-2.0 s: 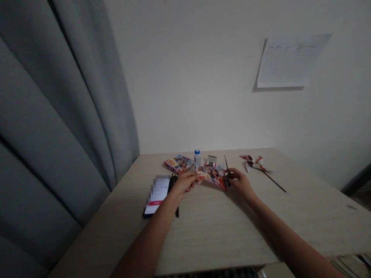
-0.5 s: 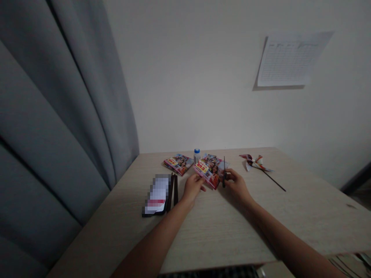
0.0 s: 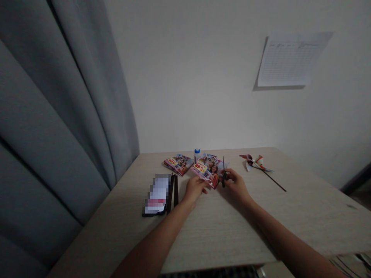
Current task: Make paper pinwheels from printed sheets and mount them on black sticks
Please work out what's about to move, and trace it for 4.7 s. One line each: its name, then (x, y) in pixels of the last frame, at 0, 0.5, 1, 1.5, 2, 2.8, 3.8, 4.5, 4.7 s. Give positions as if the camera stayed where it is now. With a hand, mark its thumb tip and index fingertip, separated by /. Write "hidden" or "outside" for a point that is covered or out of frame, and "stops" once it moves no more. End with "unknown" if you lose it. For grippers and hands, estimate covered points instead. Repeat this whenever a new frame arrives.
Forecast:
colorful printed paper square: (209, 170) (207, 168) (210, 165) (207, 163) (201, 160) (191, 158) stops
black-handled scissors: (224, 173) (226, 171) (223, 173) (223, 175) (220, 177) (214, 186) stops
left hand: (210, 182)/(210, 180) (209, 180)/(208, 178) (209, 178)/(207, 178) (207, 175)/(206, 175) (202, 173)/(201, 173) (196, 170)/(195, 171) stops
right hand: (222, 180)/(221, 173) (223, 177)/(222, 170) (221, 177)/(219, 174) (220, 178)/(218, 175) (219, 182)/(216, 178) (215, 191)/(210, 190) (214, 195)/(210, 193) stops

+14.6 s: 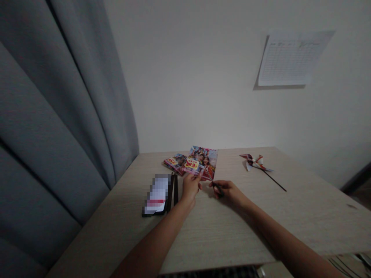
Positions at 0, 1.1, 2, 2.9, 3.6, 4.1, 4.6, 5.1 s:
colorful printed paper square: (202, 163) (202, 164) (191, 163) (204, 178) (205, 181) (204, 181) (207, 182) (209, 186)
black-handled scissors: (213, 182) (213, 182) (223, 179) (229, 170) (230, 172) (228, 169) stops
left hand: (204, 172)/(202, 177) (204, 172)/(202, 179) (197, 170)/(197, 175) (209, 176)/(207, 186) (203, 171)/(206, 177) (200, 181)/(202, 177) (206, 189)/(207, 183) (205, 191)/(206, 181)
right hand: (213, 189)/(209, 188) (213, 189)/(210, 188) (220, 183)/(217, 180) (228, 177)/(228, 171) (233, 175)/(234, 175) (231, 175)/(230, 173) (229, 175)/(225, 168) (214, 188)/(208, 180)

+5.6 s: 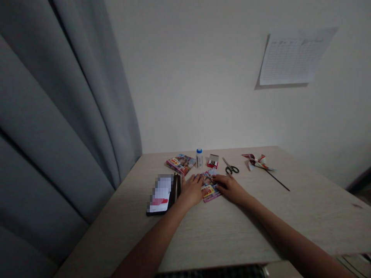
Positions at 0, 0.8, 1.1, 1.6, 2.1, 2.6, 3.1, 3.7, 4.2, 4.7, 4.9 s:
glue bottle with blue cap: (199, 158) (199, 158) (199, 158) (200, 158) (209, 159) (221, 165) (225, 165) (219, 170) (215, 170) (217, 168) (214, 170)
left hand: (208, 189)/(206, 177) (198, 188)/(198, 181) (197, 188)/(198, 181) (197, 188)/(197, 181) (199, 189)/(199, 181) (202, 191)/(201, 180) (203, 192)/(202, 182) (206, 194)/(204, 182) stops
right hand: (218, 187)/(212, 181) (209, 168)/(202, 163) (206, 168)/(197, 162) (207, 168)/(197, 161) (216, 167)/(206, 160) (226, 173)/(219, 163) (222, 170)/(221, 163) (219, 173)/(219, 173) (213, 177)/(217, 178) stops

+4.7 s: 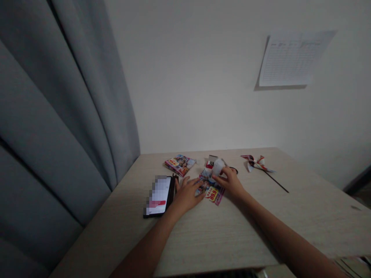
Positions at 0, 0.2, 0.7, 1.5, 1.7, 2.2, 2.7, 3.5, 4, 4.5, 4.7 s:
glue bottle with blue cap: (217, 169) (214, 171) (214, 172) (224, 165) (227, 165) (226, 168) (224, 167) (224, 168) (219, 166) (204, 163) (202, 162)
right hand: (214, 177)/(216, 176) (212, 179)/(215, 178) (213, 179)/(213, 176) (223, 167)/(231, 157) (226, 165)/(232, 156) (227, 173)/(225, 160) (223, 170)/(224, 162) (222, 169)/(226, 173) (216, 167)/(218, 168) (203, 162)/(205, 163) (201, 162)/(204, 162)

